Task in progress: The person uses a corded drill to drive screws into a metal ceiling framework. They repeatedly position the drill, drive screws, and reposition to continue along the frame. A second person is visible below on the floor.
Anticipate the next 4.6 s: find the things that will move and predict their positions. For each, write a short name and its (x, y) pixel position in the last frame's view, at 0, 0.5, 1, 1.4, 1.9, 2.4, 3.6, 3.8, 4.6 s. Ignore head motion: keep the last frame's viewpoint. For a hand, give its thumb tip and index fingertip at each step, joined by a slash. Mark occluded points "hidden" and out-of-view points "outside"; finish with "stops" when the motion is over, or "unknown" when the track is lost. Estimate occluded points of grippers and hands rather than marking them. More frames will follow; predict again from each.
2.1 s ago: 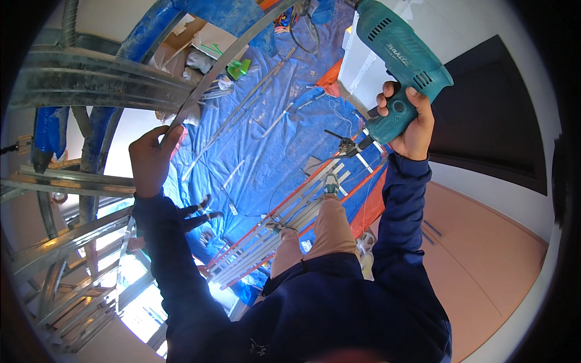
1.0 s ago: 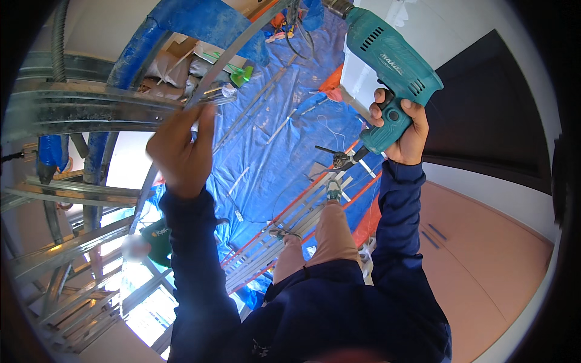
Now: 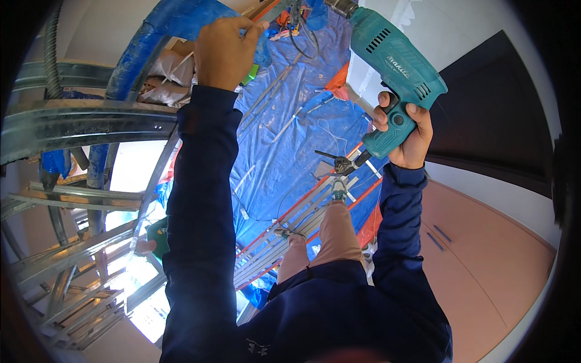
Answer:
teal Makita corded drill: (399, 68) (397, 69) (397, 69) (397, 69) (400, 67) (400, 66) (399, 68) (398, 69) (419, 87)
left hand: (271, 23)/(251, 25) (270, 24)/(251, 26) (270, 24)/(250, 28) (269, 25)/(250, 28) (262, 24)/(248, 29) (292, 3)/(297, 13) outside/(303, 1) outside/(298, 5) outside
right hand: (413, 105)/(390, 81) (413, 107)/(389, 82) (412, 107)/(388, 82) (411, 108)/(388, 82) (415, 103)/(391, 80) (418, 103)/(393, 79) (415, 102)/(391, 83) (415, 103)/(392, 85) (430, 123)/(410, 100)

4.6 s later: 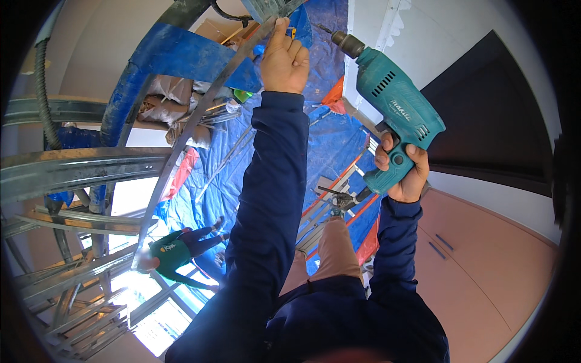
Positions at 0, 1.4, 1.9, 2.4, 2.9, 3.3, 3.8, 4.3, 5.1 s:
teal Makita corded drill: (400, 107) (411, 129) (453, 100) (446, 19) (441, 12) (440, 12) (440, 12) (440, 11) (443, 6)
left hand: (276, 21)/(285, 19) (323, 3)/(326, 10) (160, 54)/(166, 74) (181, 58)/(184, 72) (189, 52)/(188, 73) (190, 54)/(188, 75) (192, 55)/(191, 75) (194, 55)/(192, 75) (184, 54)/(186, 75)
right hand: (412, 145)/(392, 121) (417, 167)/(404, 143) (456, 134)/(443, 110) (453, 41)/(435, 26) (448, 32)/(432, 20) (447, 33)/(429, 20) (448, 32)/(431, 19) (449, 31)/(432, 19) (455, 25)/(436, 16)

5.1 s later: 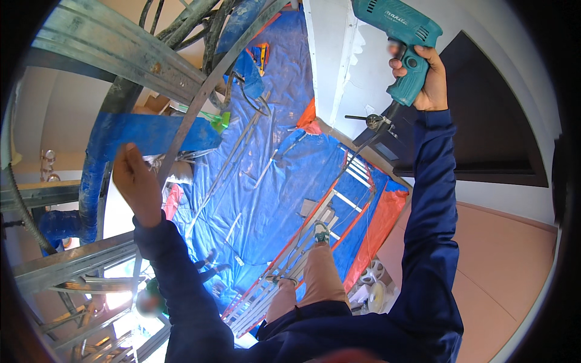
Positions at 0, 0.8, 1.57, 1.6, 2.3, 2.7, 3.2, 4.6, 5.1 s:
teal Makita corded drill: (402, 25) (403, 24) (404, 34) (405, 35) (401, 36) (400, 37) (398, 38) (390, 44) (387, 44)
left hand: (130, 144)/(138, 163) (275, 21)/(286, 34) outside outside outside stops
right hand: (418, 46)/(395, 37) (418, 48)/(396, 39) (417, 59)/(395, 46) (417, 59)/(395, 46) (414, 60)/(392, 48) (414, 60)/(391, 48) (412, 61)/(390, 48) (404, 67)/(381, 53) (400, 70)/(378, 56)

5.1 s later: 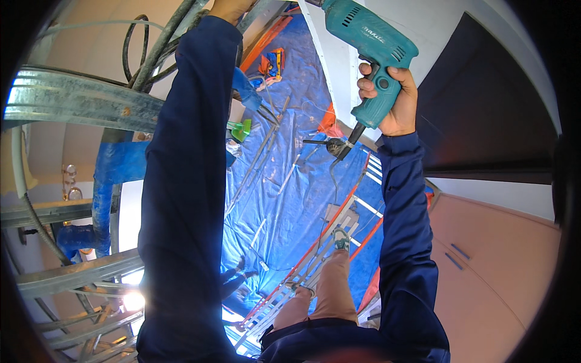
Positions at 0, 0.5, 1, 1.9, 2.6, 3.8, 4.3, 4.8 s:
teal Makita corded drill: (375, 40) (377, 41) (377, 42) (375, 41) (375, 35) (379, 28) (381, 29) (418, 128)
right hand: (393, 68)/(368, 54) (395, 70)/(368, 55) (395, 71)/(369, 56) (393, 69)/(367, 55) (396, 62)/(368, 51) (394, 57)/(368, 44) (397, 58)/(371, 44) (424, 164)/(409, 142)

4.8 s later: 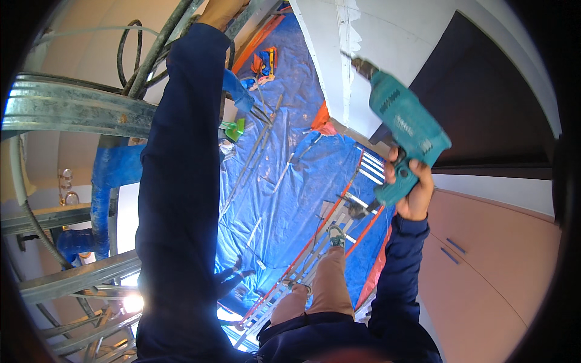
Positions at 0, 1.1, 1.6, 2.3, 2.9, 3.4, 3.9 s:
teal Makita corded drill: (409, 125) (386, 204) (369, 228) (289, 266) (283, 285) (273, 292) (272, 300)
left hand: outside outside (260, 255)/(267, 253) (210, 290)/(213, 289) (214, 304)/(214, 303) (213, 301)/(213, 303) (216, 295)/(215, 295)
right hand: (415, 160)/(400, 139) (389, 234)/(381, 220) (371, 254)/(368, 243) (296, 285)/(298, 274) (291, 299)/(291, 287) (281, 305)/(281, 294) (277, 314)/(277, 302)

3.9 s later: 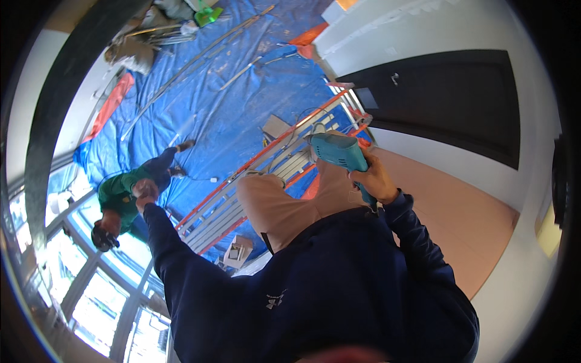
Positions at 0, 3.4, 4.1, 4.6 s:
teal Makita corded drill: (343, 152) (444, 120) (506, 78) (506, 44)
right hand: (353, 174)/(348, 157) (447, 150)/(445, 132) (510, 99)/(502, 85) (506, 52)/(503, 45)

